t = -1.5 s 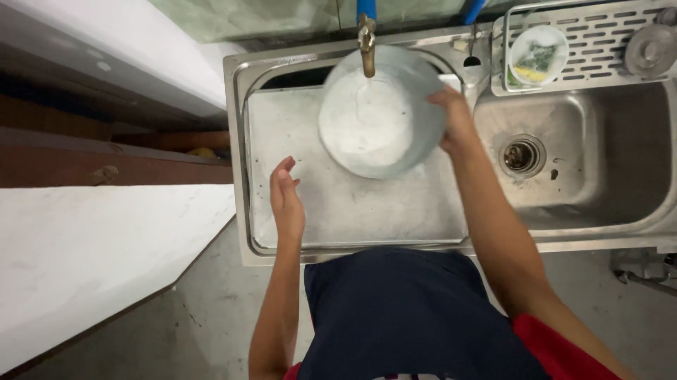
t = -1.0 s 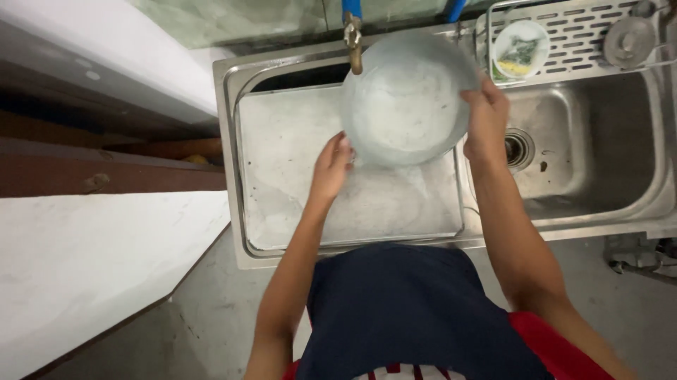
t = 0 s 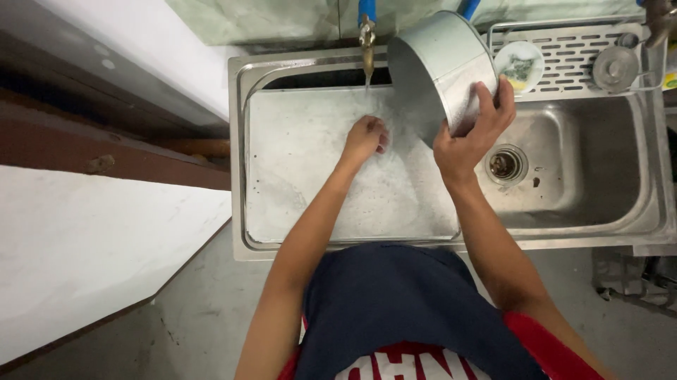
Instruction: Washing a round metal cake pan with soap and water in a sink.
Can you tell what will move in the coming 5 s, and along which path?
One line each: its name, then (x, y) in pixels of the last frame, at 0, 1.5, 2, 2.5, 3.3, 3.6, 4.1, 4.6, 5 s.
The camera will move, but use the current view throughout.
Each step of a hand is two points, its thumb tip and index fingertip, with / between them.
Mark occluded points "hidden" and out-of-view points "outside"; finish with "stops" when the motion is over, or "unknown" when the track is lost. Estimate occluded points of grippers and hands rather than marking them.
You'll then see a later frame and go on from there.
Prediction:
round metal cake pan: (441, 77) (496, 135) (547, 177) (548, 194) (548, 190) (557, 184) (565, 199) (568, 203) (560, 184)
rectangular metal baking tray: (353, 166) (353, 166) (353, 166) (338, 173) (344, 172) (365, 178) (366, 161) (374, 165) (381, 161)
left hand: (380, 123)/(386, 127) (388, 189)/(387, 175) (428, 237)/(448, 227) (443, 252)/(461, 242) (447, 255)/(469, 239) (474, 257)/(498, 236) (471, 245)/(477, 231) (418, 203)/(419, 184) (303, 172)/(296, 174)
right hand: (451, 115)/(479, 85) (554, 179)/(551, 163) (595, 226)/(588, 201) (599, 245)/(596, 221) (599, 238)/(605, 226) (605, 236)/(598, 215) (619, 246)/(618, 224) (619, 254)/(619, 234) (591, 229)/(588, 216)

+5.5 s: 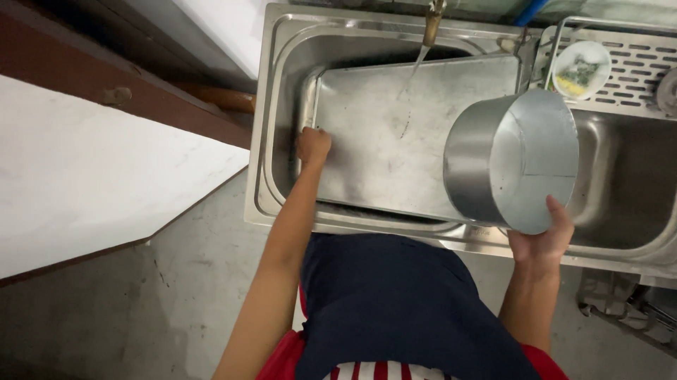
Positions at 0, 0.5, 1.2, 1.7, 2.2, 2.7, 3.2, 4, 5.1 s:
round metal cake pan: (513, 160) (515, 172) (448, 170) (428, 112) (411, 102) (417, 102) stops
rectangular metal baking tray: (415, 139) (419, 133) (377, 130) (373, 147) (373, 153) stops
left hand: (321, 130)/(313, 135) (305, 120)/(308, 117) (269, 127)/(266, 123) (267, 129)/(261, 108) (342, 101)/(328, 84) (358, 94)/(361, 67) (358, 92)/(361, 67) (359, 93)/(361, 73) (364, 90)/(365, 71)
right hand: (550, 201)/(543, 177) (553, 205)/(550, 179) (500, 188)/(492, 178) (481, 130)/(476, 125) (438, 105)/(449, 85) (391, 73)/(388, 78) (374, 108)/(391, 70) (419, 108)/(435, 93) (363, 130)/(366, 88)

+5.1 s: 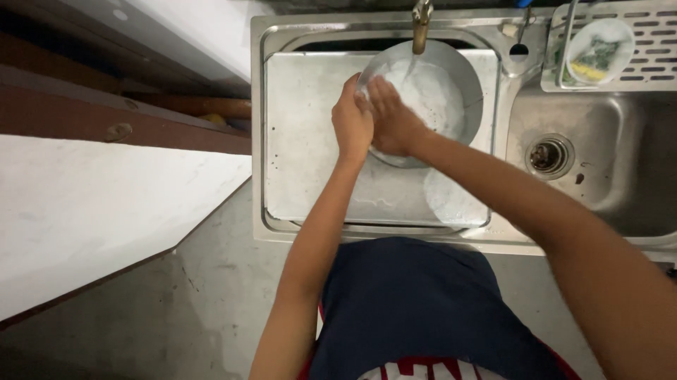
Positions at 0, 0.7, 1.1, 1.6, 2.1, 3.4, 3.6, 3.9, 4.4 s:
round metal cake pan: (419, 103) (421, 105) (422, 101) (419, 99) (418, 102) (425, 102) (421, 102) (421, 99) (409, 83)
left hand: (359, 94)/(359, 74) (359, 92)/(361, 72) (359, 92)/(360, 71) (359, 100)/(359, 72) (356, 94)/(357, 75) (363, 93)/(365, 75) (360, 90)/(362, 70) (360, 87)/(361, 67) (350, 72)/(348, 47)
right hand: (364, 133)/(363, 89) (391, 161)/(393, 157) (388, 113)/(431, 75) (364, 135)/(363, 93) (434, 102)/(446, 90) (381, 123)/(391, 81) (387, 114)/(406, 84) (391, 151)/(397, 149) (424, 151)/(425, 137)

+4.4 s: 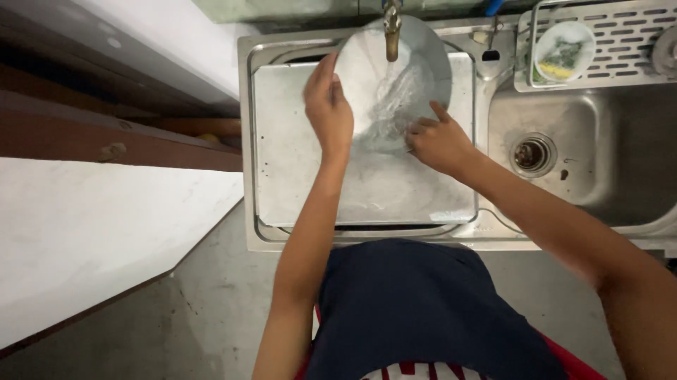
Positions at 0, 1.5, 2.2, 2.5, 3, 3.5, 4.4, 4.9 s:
round metal cake pan: (392, 84) (345, 67) (351, 65) (344, 64) (349, 63) (352, 61) (348, 67) (349, 65)
left hand: (336, 76)/(333, 53) (344, 112)/(331, 73) (342, 116)/(327, 81) (345, 119)/(308, 89) (351, 68)/(311, 22) (341, 89)/(310, 38) (340, 114)/(300, 77) (336, 114)/(288, 98)
right hand: (413, 151)/(412, 138) (360, 103)/(361, 68) (357, 122)/(349, 95) (359, 98)/(360, 62) (359, 112)/(359, 81) (362, 118)/(353, 99) (370, 112)/(370, 79) (351, 135)/(342, 127)

